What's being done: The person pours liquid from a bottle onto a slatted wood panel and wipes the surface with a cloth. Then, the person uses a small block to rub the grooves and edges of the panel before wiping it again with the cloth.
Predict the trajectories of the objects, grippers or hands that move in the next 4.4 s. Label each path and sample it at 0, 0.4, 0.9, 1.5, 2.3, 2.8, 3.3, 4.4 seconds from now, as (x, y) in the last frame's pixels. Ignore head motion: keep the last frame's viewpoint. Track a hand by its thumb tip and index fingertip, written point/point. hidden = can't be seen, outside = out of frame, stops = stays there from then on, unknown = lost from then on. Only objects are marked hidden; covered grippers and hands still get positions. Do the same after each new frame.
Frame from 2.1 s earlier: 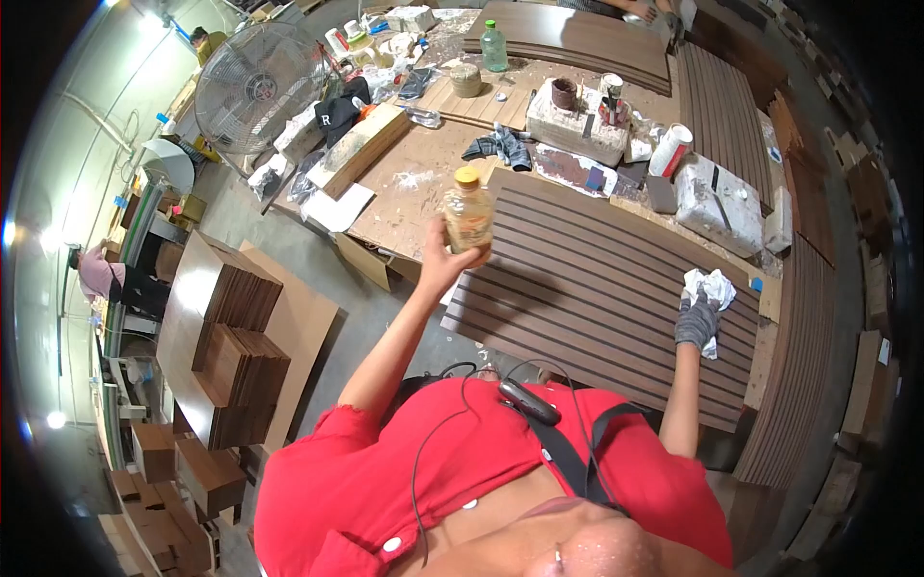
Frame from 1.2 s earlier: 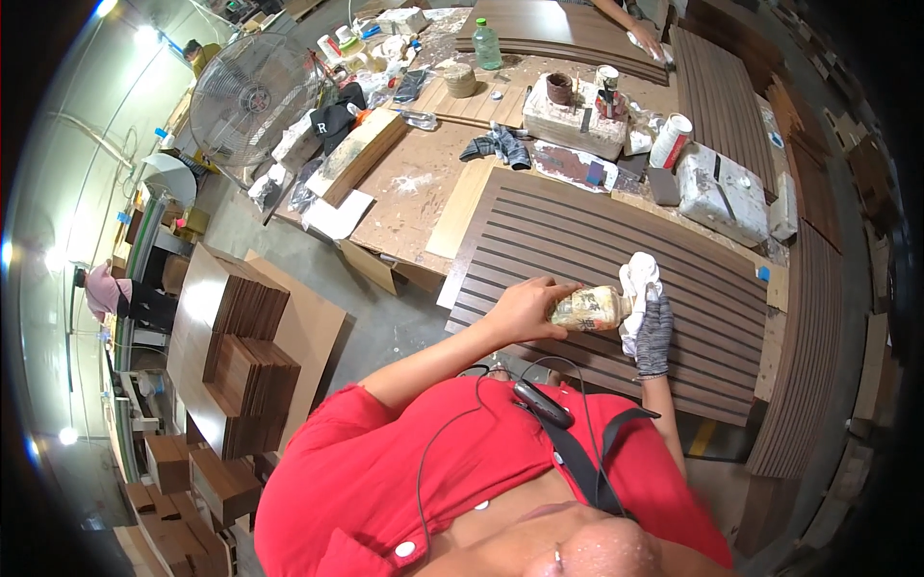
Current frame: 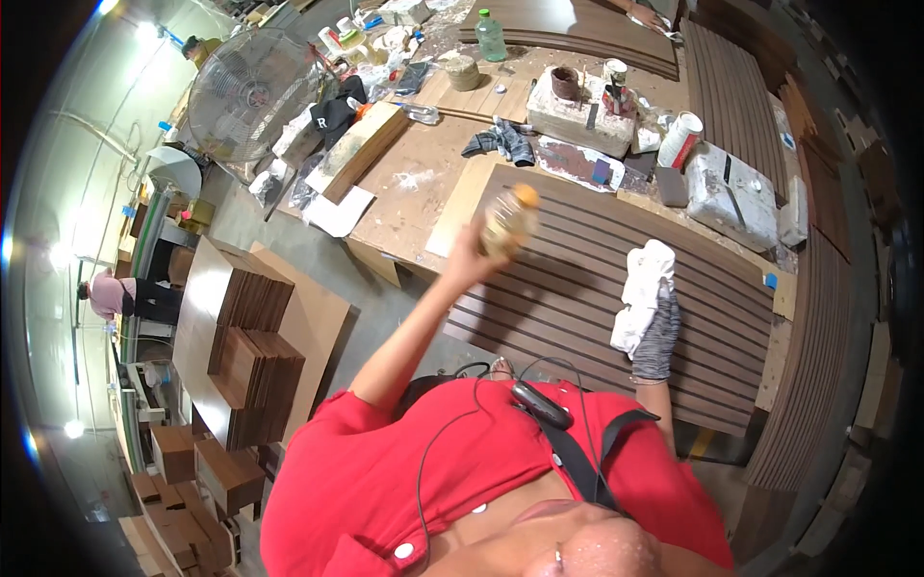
plastic bottle of amber liquid with orange cap: (508, 222) (400, 193) (396, 200) stops
white wiping cloth: (642, 288) (736, 330) (678, 237) (652, 223) (641, 219) (661, 226) (629, 211) (473, 281)
left hand: (506, 261)/(489, 216) (417, 203)/(388, 190) (449, 305)/(424, 305) (456, 329)/(446, 345) (452, 330)/(442, 347) (455, 327)/(444, 342) (456, 325)/(460, 338) (422, 314)/(435, 332)
right hand: (657, 288)/(652, 271) (757, 311)/(746, 305) (671, 235)/(677, 228) (645, 218)/(648, 214) (635, 228)/(640, 220) (654, 239)/(659, 228) (624, 223)/(627, 212) (458, 311)/(455, 291)

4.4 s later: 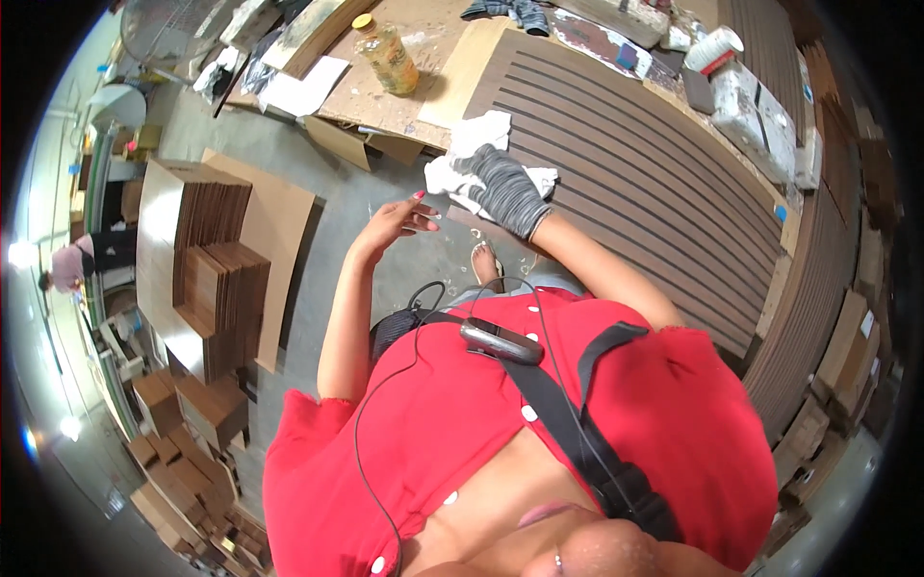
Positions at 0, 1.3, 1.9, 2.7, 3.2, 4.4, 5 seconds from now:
white wiping cloth: (476, 156) (734, 360) (776, 272) (783, 275) stops
small blue sanding block: (780, 212) (780, 212) (780, 212) (771, 283) (748, 318) (788, 308) (778, 233)
brown slatted wood panel: (628, 188) (666, 228) (663, 210) (664, 208) (668, 217) (725, 253) (691, 232)
left hand: (419, 193)/(433, 215) (516, 156)/(515, 120) (466, 148)/(451, 122) (463, 145)/(454, 123) (465, 134)/(455, 116) (604, 167)/(600, 145) (556, 170)/(547, 144)
right hand: (466, 190)/(461, 166) (747, 357)/(749, 358) (789, 263)/(800, 264) (776, 283)/(773, 283) (752, 315)/(748, 318) (793, 313)/(783, 293) (777, 238)/(781, 225)

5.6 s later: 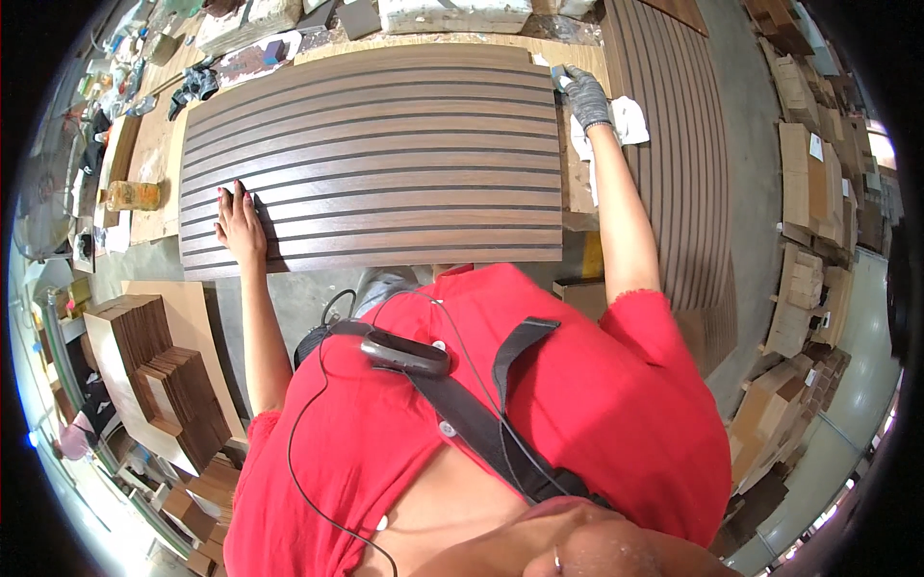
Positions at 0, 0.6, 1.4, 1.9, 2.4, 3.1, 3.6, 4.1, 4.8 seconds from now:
small blue sanding block: (557, 78) (557, 85) (561, 100) (564, 122) (568, 138) (565, 133) (564, 170) (563, 194) (569, 252)
right hand: (559, 79)/(560, 66) (559, 91)/(561, 77) (562, 108)/(564, 94) (567, 130)/(568, 113) (570, 148)/(573, 129) (570, 143)/(573, 126) (570, 180)/(568, 156) (568, 205)/(565, 182) (571, 259)/(571, 234)

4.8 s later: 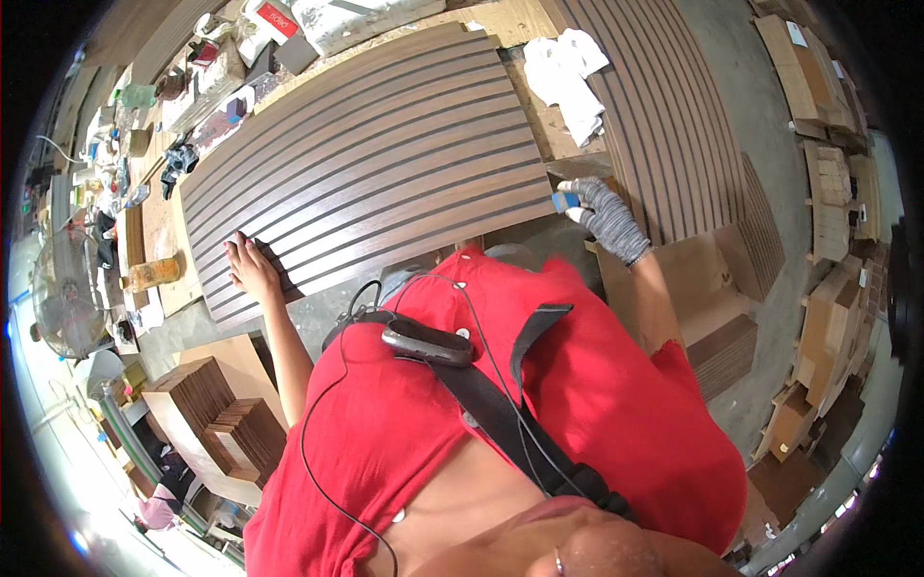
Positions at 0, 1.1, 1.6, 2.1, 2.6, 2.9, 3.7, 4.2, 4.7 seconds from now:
small blue sanding block: (564, 201) (565, 214) (486, 233) (460, 276) (516, 279) (555, 245) (559, 217) (543, 221) (566, 209)
brown slatted wood panel: (368, 167) (369, 157) (361, 147) (358, 156) (367, 149) stops
left hand: (249, 242)/(236, 233) (251, 233)/(237, 225) (234, 194)/(226, 178) (252, 145)/(247, 127) (262, 129)/(257, 112) (257, 134)/(252, 119) stops
right hand: (571, 208)/(562, 182) (563, 224)/(570, 202) (486, 236)/(497, 213) (464, 285)/(475, 265) (519, 284)/(530, 267) (558, 249)/(571, 236) (549, 220)/(570, 213) (531, 221)/(554, 212) (555, 209)/(574, 203)

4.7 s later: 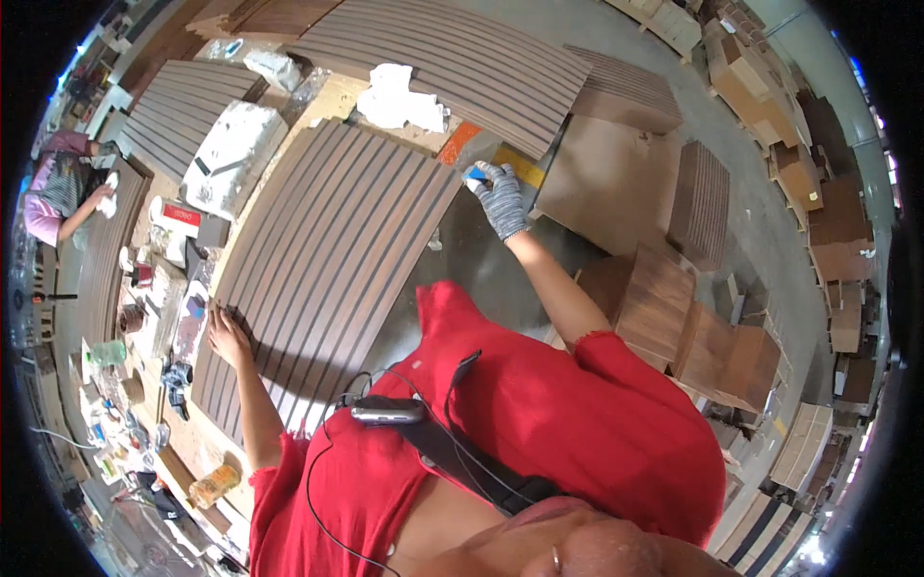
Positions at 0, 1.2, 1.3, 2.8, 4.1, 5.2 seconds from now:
small blue sanding block: (474, 176) (431, 255) (431, 258) (449, 213) (407, 277) (358, 374)
brown slatted wood panel: (321, 267) (322, 270) (321, 271) (319, 283) (313, 299) (304, 338)
left hand: (223, 312)/(215, 305) (226, 306)/(217, 300) (227, 305)/(218, 299) (227, 303)/(217, 296) (222, 309)/(208, 297) (288, 475)/(301, 472)
right hand: (467, 182)/(475, 168) (425, 267)/(429, 244) (423, 270)/(427, 247) (443, 218)/(452, 199) (402, 285)/(405, 265) (357, 382)/(353, 362)

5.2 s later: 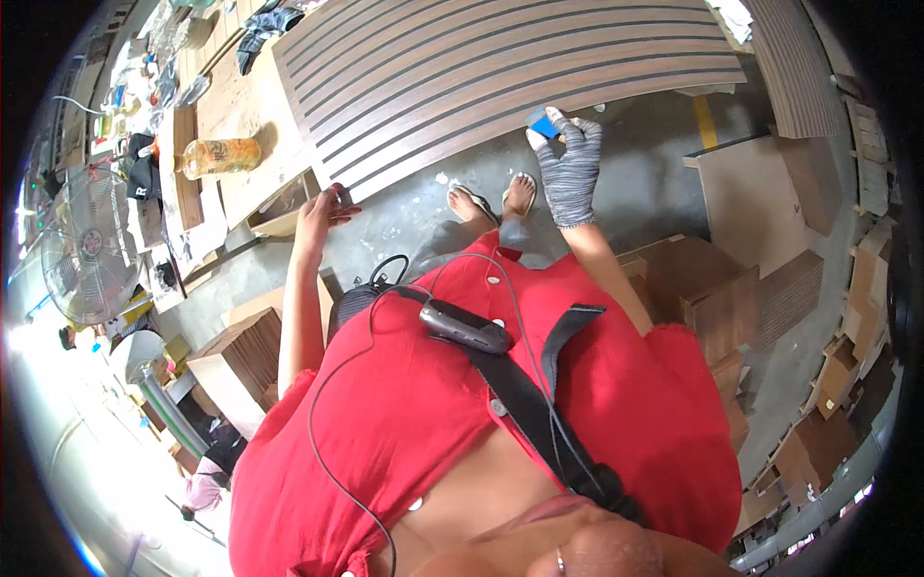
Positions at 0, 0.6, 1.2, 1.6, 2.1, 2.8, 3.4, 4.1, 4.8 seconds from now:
white wiping cloth: (733, 17) (733, 17) (733, 17) (733, 17) (733, 17) (733, 17) (733, 17) (733, 17) outside
small blue sanding block: (543, 125) (421, 177) (363, 207) (412, 183) (496, 146) (653, 99) (747, 85) (427, 80) (519, 14)
brown slatted wood panel: (484, 58) (496, 56) (500, 60) (496, 62) (487, 64) (488, 56) (493, 56) (514, 41) (514, 41)
left hand: (328, 187)/(345, 194) (343, 184)/(356, 192) (347, 183)/(361, 190) (344, 183)/(360, 195) (337, 186)/(348, 200) (325, 194)/(332, 210) (320, 199)/(327, 210) (435, 108)/(417, 86) (519, 30)/(505, 25)
right hand: (531, 134)/(551, 111) (412, 186)/(421, 161) (365, 218)/(364, 194) (402, 192)/(414, 167) (483, 153)/(504, 132) (643, 100)/(662, 91) (749, 81)/(752, 81) (450, 81)/(435, 73) outside

